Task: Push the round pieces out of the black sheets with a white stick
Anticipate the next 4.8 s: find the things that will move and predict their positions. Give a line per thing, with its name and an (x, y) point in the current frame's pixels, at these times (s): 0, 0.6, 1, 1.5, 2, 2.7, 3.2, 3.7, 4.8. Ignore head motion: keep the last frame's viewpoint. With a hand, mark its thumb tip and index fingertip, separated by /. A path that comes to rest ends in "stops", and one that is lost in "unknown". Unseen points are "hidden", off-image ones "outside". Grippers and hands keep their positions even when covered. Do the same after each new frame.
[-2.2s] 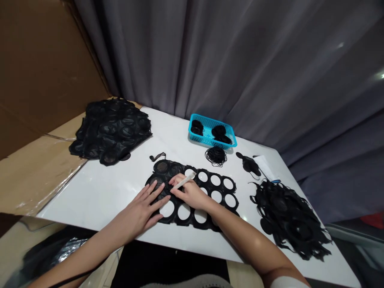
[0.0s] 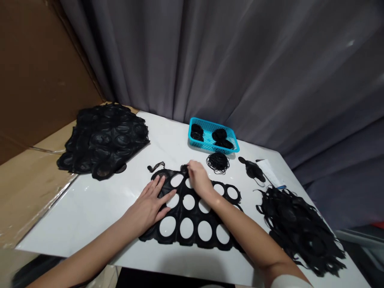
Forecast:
white stick: (191, 170) (173, 171) (172, 172) (184, 159) (168, 196) (167, 193) (168, 192) (162, 222) (164, 219)
black round piece: (159, 177) (158, 178) (157, 178) (178, 158) hidden hidden hidden hidden hidden
left hand: (169, 205)/(176, 191) (158, 205)/(159, 187) (158, 205)/(158, 188) (158, 203)/(158, 188) (152, 231)/(153, 212) (151, 231)/(153, 213) (149, 230)/(154, 212) (149, 230)/(154, 212) (138, 261)/(148, 244)
right hand: (190, 169)/(185, 173) (161, 179)/(161, 181) (160, 181)/(164, 182) (181, 157)/(176, 160) (154, 203)/(156, 209) (154, 203)/(157, 206) (154, 204)/(157, 207) (153, 213)/(147, 214) (146, 234)/(152, 238)

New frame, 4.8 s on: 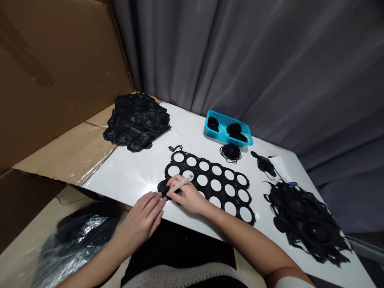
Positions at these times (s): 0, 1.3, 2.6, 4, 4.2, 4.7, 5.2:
white stick: (181, 184) (357, 211) (283, 172) (279, 210) (272, 221) (260, 233) (279, 205)
thin black ring: hidden hidden hidden (251, 203) (250, 206) (249, 207) (254, 190)
left hand: (160, 211)/(168, 200) (231, 192)/(236, 185) (234, 190)/(240, 184) (232, 214)/(246, 210) (230, 215)/(246, 213) (229, 215)/(245, 214) (226, 218)/(239, 210)
right hand: (167, 192)/(172, 196) (327, 191)/(318, 193) (277, 167)/(271, 167) (261, 203)/(260, 208) (252, 213)/(253, 218) (246, 214)/(244, 217) (262, 196)/(258, 197)

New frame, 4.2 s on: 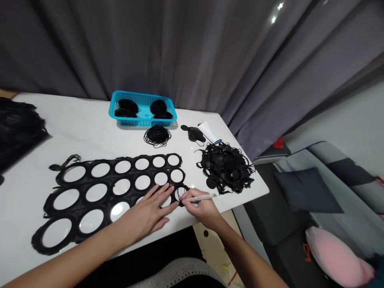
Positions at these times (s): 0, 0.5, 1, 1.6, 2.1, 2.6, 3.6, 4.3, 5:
white stick: (201, 198) (194, 215) (202, 180) (183, 207) (178, 223) (184, 201) (188, 168) (178, 180) (174, 191)
thin black ring: (182, 194) (182, 195) (181, 176) hidden hidden hidden hidden hidden hidden
thin black ring: hidden hidden hidden (164, 202) (163, 202) (164, 201) (173, 169) hidden hidden
left hand: (167, 215)/(180, 203) (166, 215)/(179, 205) (160, 224)/(170, 207) (151, 229)/(162, 214) (150, 229)/(161, 214) (150, 229)/(161, 215) (154, 223)/(162, 204) (154, 210)/(161, 192) (153, 211)/(161, 193)
right hand: (184, 201)/(186, 206) (180, 205)/(179, 209) (188, 180)/(186, 182) (167, 209)/(167, 216) (169, 205)/(166, 208) (166, 208)/(166, 214) (176, 170)/(175, 174) (162, 186)/(162, 189) (168, 181)/(165, 183)

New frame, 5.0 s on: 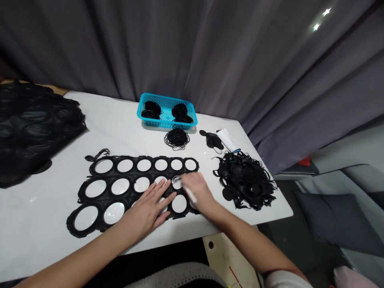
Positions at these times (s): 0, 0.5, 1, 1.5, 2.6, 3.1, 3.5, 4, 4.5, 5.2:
white stick: (190, 194) (209, 150) (192, 160) (187, 175) (174, 164) (194, 143) (176, 176) (175, 184) (184, 172) (182, 209)
thin black ring: (178, 182) (197, 152) hidden hidden hidden hidden hidden hidden hidden hidden
thin black ring: hidden hidden (176, 164) (176, 164) (159, 166) (185, 143) hidden hidden hidden hidden
thin black ring: hidden hidden hidden hidden hidden hidden (159, 184) (159, 186) (174, 166) hidden
left hand: (168, 210)/(177, 195) (168, 204)/(176, 192) (170, 195)/(176, 183) (170, 195)/(177, 183) (157, 193)/(159, 177) (156, 194)/(159, 177) (151, 210)/(159, 195) (150, 212)/(159, 196) (150, 212)/(158, 198) (148, 239)/(160, 222)
right hand: (185, 184)/(182, 184) (203, 151)/(204, 154) (176, 168)/(178, 170) (176, 173)/(174, 177) (160, 170)/(164, 173) (190, 143)/(188, 146) (164, 183)/(166, 186) (160, 191)/(163, 195) (180, 167)/(177, 171) (164, 217)/(164, 222)

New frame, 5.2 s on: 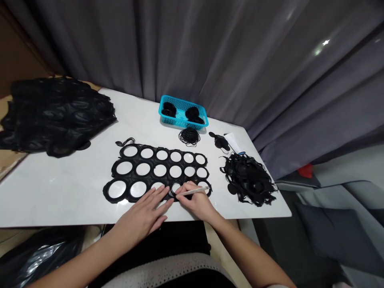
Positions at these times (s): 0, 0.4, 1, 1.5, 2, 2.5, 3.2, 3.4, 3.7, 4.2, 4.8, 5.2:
white stick: (194, 191) (193, 193) (202, 180) (177, 184) (175, 191) (184, 170) (173, 171) (172, 177) (179, 159) (182, 147) (175, 152) (174, 155)
thin black ring: (175, 190) (175, 191) (189, 170) hidden hidden hidden hidden hidden hidden hidden hidden hidden
thin black ring: hidden hidden hidden (158, 190) (157, 193) (174, 172) hidden hidden hidden hidden hidden hidden
thin black ring: hidden hidden hidden hidden hidden hidden (158, 171) (158, 172) (172, 157) hidden hidden hidden
left hand: (163, 213)/(174, 200) (163, 212)/(174, 200) (162, 212)/(174, 202) (149, 219)/(156, 204) (149, 218)/(157, 202) (146, 219)/(155, 205) (152, 196)/(157, 182) (152, 196)/(158, 181) (151, 196)/(157, 182) (156, 178)/(162, 168) (158, 181)/(160, 164) (158, 181)/(161, 164)
right hand: (178, 196)/(179, 199) (176, 196)/(177, 199) (194, 173)/(189, 173) (161, 192)/(164, 196) (158, 197)/(160, 202) (179, 167)/(175, 170) (160, 177)/(161, 179) (159, 180)/(161, 184) (177, 158)/(174, 160) (170, 152)/(173, 154) (162, 158)/(165, 160) (162, 160)/(165, 163)

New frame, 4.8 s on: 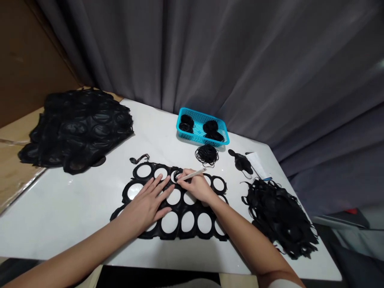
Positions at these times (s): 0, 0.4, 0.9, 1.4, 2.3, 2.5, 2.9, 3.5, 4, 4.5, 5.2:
white stick: (193, 174) (192, 178) (209, 153) (175, 173) (189, 144) (169, 156) (160, 169) (159, 168) (157, 170) (179, 140) (172, 168)
thin black ring: (176, 176) (176, 177) (199, 156) hidden hidden hidden hidden hidden hidden hidden hidden
thin black ring: hidden hidden hidden (158, 175) (184, 146) hidden hidden hidden hidden hidden hidden
thin black ring: hidden hidden hidden hidden hidden hidden (139, 174) (140, 174) (139, 175) (172, 138) (150, 174)
left hand: (172, 208)/(175, 186) (172, 207)/(176, 187) (171, 207)/(175, 188) (156, 207)/(157, 186) (156, 205)/(157, 186) (149, 205)/(148, 186) (145, 205)/(146, 187) (144, 205)/(146, 187) (144, 205)/(146, 187) (143, 203)/(144, 187) (126, 214)/(132, 202)
right hand: (179, 181)/(181, 184) (178, 182)/(181, 187) (204, 151)/(201, 153) (161, 180)/(164, 183) (187, 143)/(184, 147) (159, 161)/(162, 163) (144, 178)/(148, 179) (145, 176)/(148, 176) (142, 180)/(147, 181) (174, 139)/(173, 142) (153, 175)/(164, 174)

